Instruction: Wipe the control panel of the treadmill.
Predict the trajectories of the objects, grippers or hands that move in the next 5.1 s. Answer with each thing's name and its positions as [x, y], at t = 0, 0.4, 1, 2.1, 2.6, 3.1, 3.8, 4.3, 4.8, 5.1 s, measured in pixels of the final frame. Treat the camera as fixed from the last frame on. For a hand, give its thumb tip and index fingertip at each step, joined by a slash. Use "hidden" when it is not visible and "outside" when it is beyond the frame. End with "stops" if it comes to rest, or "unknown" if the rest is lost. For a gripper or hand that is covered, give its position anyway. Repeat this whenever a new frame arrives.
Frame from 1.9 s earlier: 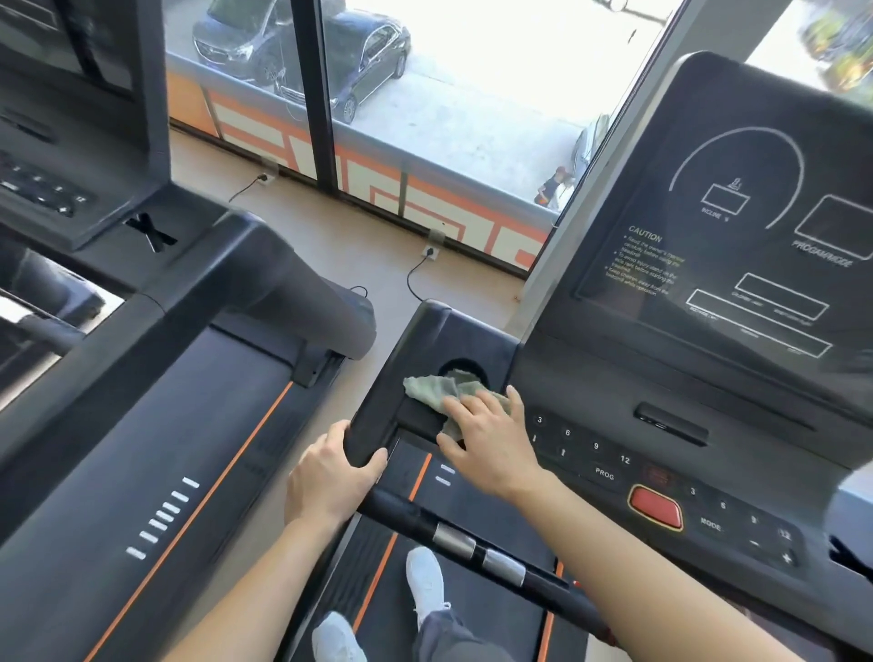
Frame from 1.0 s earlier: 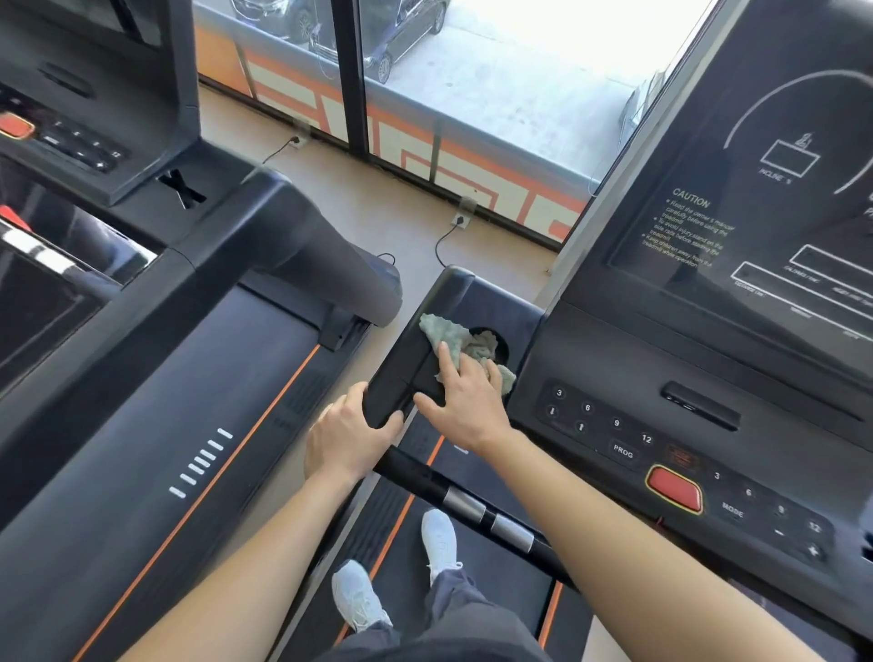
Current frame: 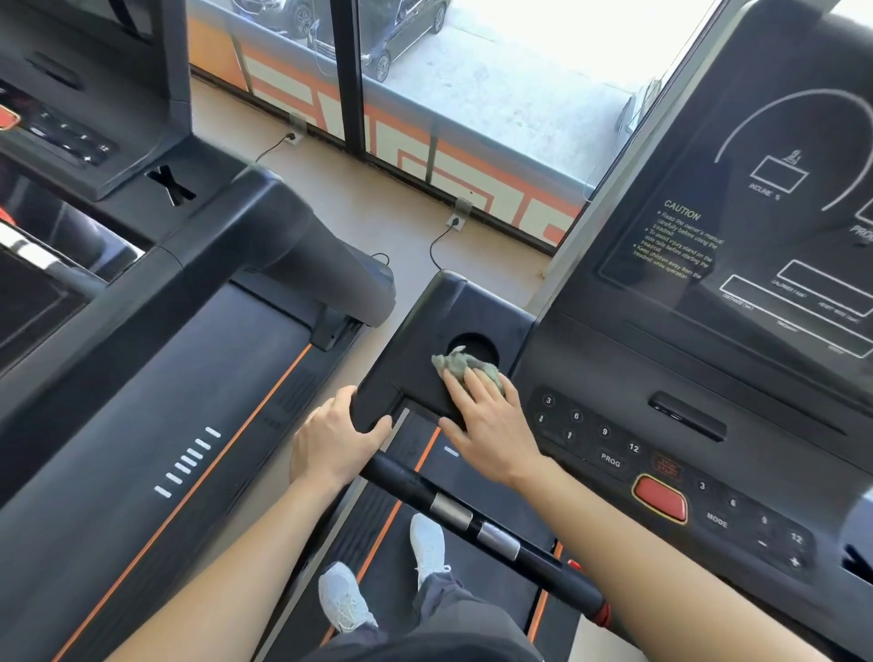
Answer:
green cleaning cloth: [465, 367] [410, 355] [499, 315] [462, 287] [406, 373] [415, 339] [411, 368] [372, 416] [277, 563] outside
left hand: [384, 412]/[351, 386] [387, 413]/[357, 391] [383, 412]/[353, 387] [385, 413]/[357, 389] [360, 409]/[349, 387] [397, 375]/[388, 345] [406, 392]/[371, 351] [354, 474]/[309, 436] [249, 654]/[206, 621] outside
right hand: [445, 414]/[447, 365] [396, 407]/[391, 363] [469, 357]/[488, 319] [447, 314]/[446, 283] [413, 403]/[379, 361] [418, 358]/[403, 325] [418, 383]/[398, 339] [375, 457]/[342, 409] [294, 616]/[248, 559] outside

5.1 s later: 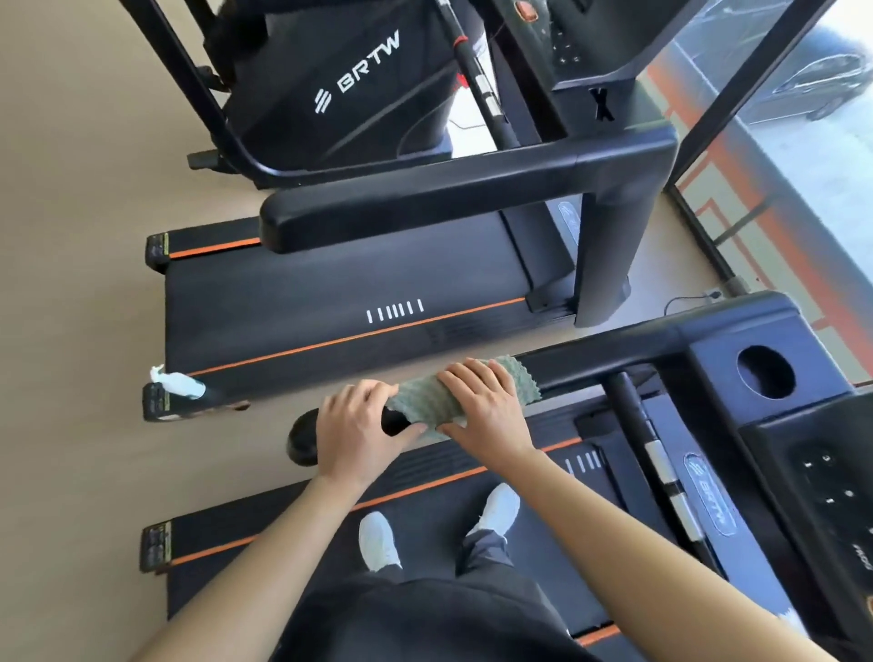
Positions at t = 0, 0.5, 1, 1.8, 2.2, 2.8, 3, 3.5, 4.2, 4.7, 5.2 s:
green cleaning cloth: [454, 394] [357, 424] [337, 430] [304, 447] [359, 424] [530, 378] [582, 364] [691, 333] [682, 337] [633, 344] [560, 359]
left hand: [422, 429]/[390, 400] [322, 464]/[297, 426] [339, 446]/[328, 400] [310, 464]/[297, 426] [350, 438]/[335, 398] [517, 387]/[514, 353] [562, 376]/[562, 344] [663, 351]/[667, 317] [676, 336]/[657, 325] [617, 334]/[601, 343] [541, 353]/[525, 358]
right hand: [442, 437]/[444, 380] [354, 462]/[347, 404] [356, 449]/[351, 399] [326, 466]/[306, 414] [388, 447]/[381, 393] [552, 406]/[556, 352] [601, 386]/[605, 335] [717, 346]/[712, 309] [682, 313]/[676, 310] [619, 319]/[627, 339] [548, 349]/[543, 357]

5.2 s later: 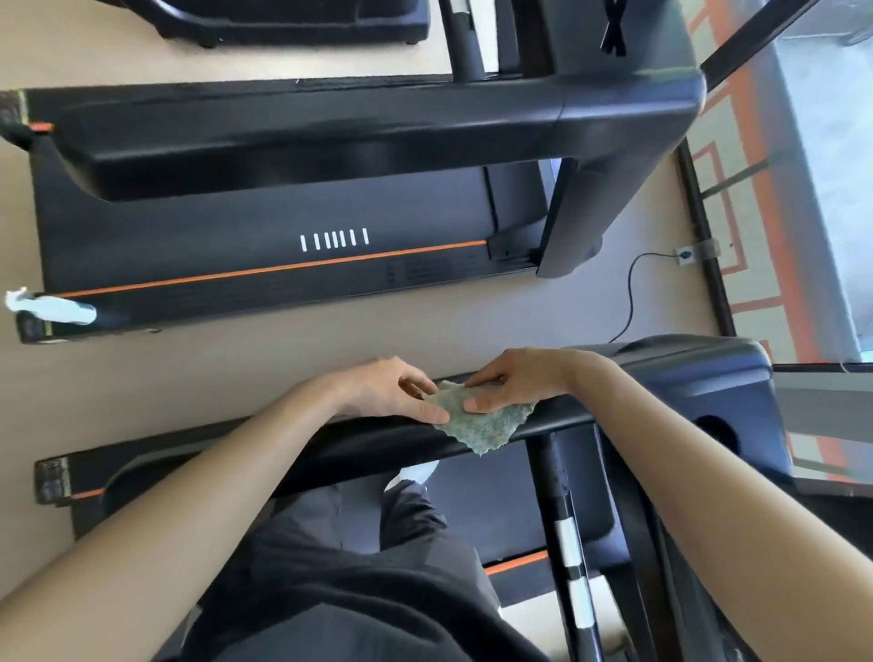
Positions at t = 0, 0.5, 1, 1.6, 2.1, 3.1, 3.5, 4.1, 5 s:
green cleaning cloth: [477, 415] [367, 437] [206, 472] [150, 482] [314, 458] [579, 409] [527, 411] [424, 451] [495, 438]
left hand: [451, 418]/[440, 396] [331, 455]/[326, 410] [153, 499]/[170, 445] [112, 518]/[119, 472] [281, 491]/[274, 428] [550, 421]/[560, 372] [487, 442]/[504, 388] [387, 466]/[411, 422] [487, 451]/[537, 429]
right hand: [463, 405]/[462, 398] [349, 443]/[354, 409] [183, 490]/[203, 436] [130, 537]/[137, 454] [307, 488]/[325, 425] [594, 420]/[622, 382] [518, 438]/[557, 396] [391, 476]/[450, 453] [488, 447]/[514, 425]

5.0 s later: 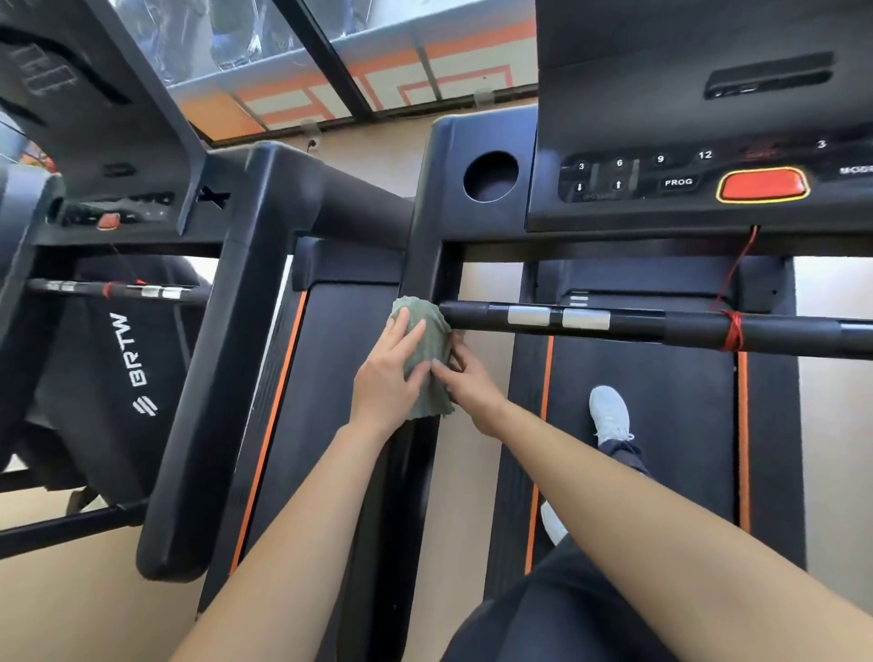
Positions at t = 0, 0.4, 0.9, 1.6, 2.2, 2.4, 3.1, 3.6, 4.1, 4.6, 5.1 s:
green cleaning cloth: [424, 354] [418, 405] [394, 520] [375, 646] [379, 618] [384, 594] [408, 416] [467, 300] [485, 315] [566, 318] [693, 322]
left hand: [427, 363]/[420, 319] [414, 429]/[401, 384] [389, 548]/[372, 500] outside/[343, 661] [365, 650]/[355, 621] [378, 631]/[359, 592] [404, 452]/[374, 419] [442, 335]/[431, 295] [470, 336]/[474, 298] [544, 345]/[544, 302] [667, 345]/[669, 307]
right hand: [422, 362]/[439, 332] [414, 422]/[439, 382] [406, 533]/[404, 493] [387, 647]/[392, 637] [402, 583]/[403, 576] [404, 558]/[403, 545] [429, 411]/[422, 378] [491, 300]/[496, 287] [492, 325]/[488, 304] [582, 337]/[574, 298] [715, 379]/[705, 325]

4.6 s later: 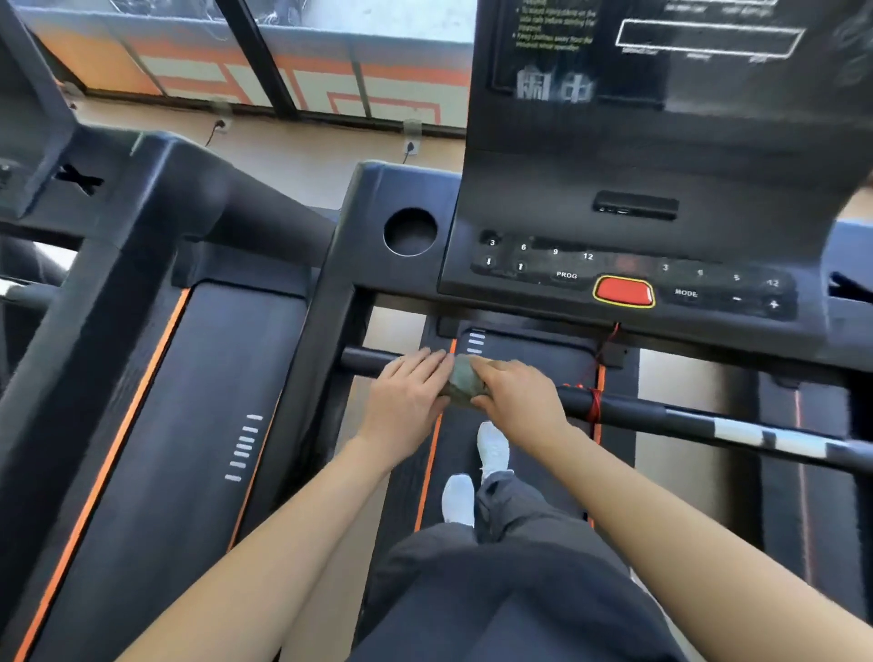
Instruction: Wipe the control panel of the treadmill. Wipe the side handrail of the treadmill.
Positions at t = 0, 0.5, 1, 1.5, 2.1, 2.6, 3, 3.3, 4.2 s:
green cleaning cloth: [462, 378] [564, 394] [480, 392] [519, 393] [494, 386] [398, 374] [387, 370] [413, 375] [590, 418]
left hand: [440, 401]/[444, 361] [543, 412]/[547, 379] [450, 408]/[440, 372] [489, 382]/[510, 385] [465, 384]/[485, 379] [374, 384]/[384, 367] [356, 370]/[368, 355] [383, 369]/[395, 356] [591, 413]/[593, 425]
right hand: [475, 398]/[471, 361] [576, 445]/[572, 398] [516, 400]/[503, 379] [565, 384]/[561, 385] [501, 379]/[489, 366] [395, 366]/[375, 355] [367, 358]/[354, 341] [429, 375]/[416, 353] [621, 459]/[615, 443]

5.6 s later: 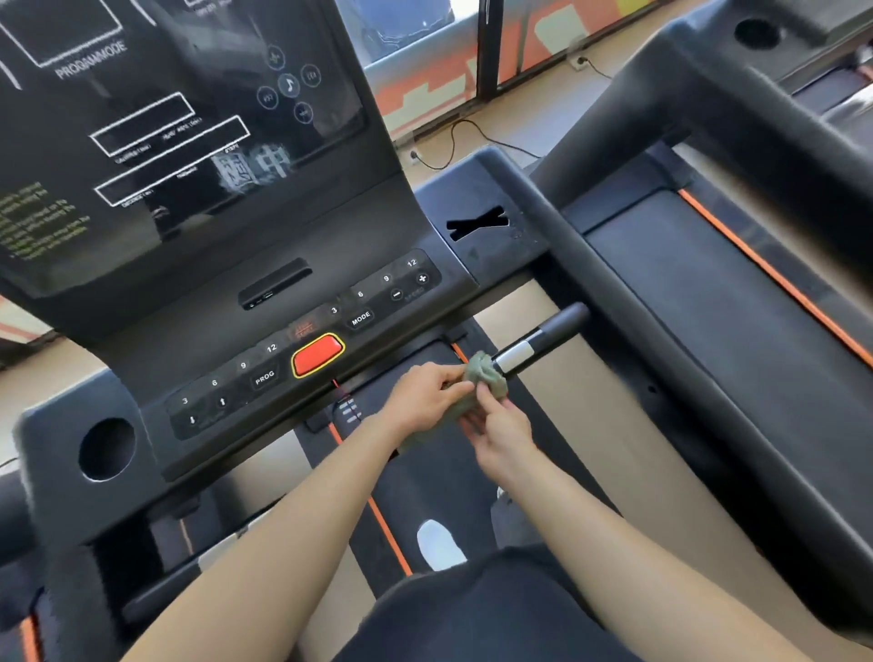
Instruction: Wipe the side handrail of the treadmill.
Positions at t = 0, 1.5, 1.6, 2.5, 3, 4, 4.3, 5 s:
green cleaning cloth: [467, 389] [459, 400] [448, 405] [547, 342] [572, 248] [500, 184] [495, 171] [493, 178]
left hand: [471, 382]/[483, 378] [483, 370]/[479, 379] [468, 382]/[465, 392] [563, 311]/[562, 298] [559, 228]/[553, 217] [495, 207]/[477, 181] [490, 187]/[497, 168] [501, 195]/[498, 156]
right hand: [476, 389]/[471, 380] [486, 384]/[480, 384] [476, 392]/[471, 392] [583, 329]/[586, 331] [591, 242]/[605, 221] [508, 221]/[510, 176] [497, 217]/[506, 166] [502, 213]/[515, 169]

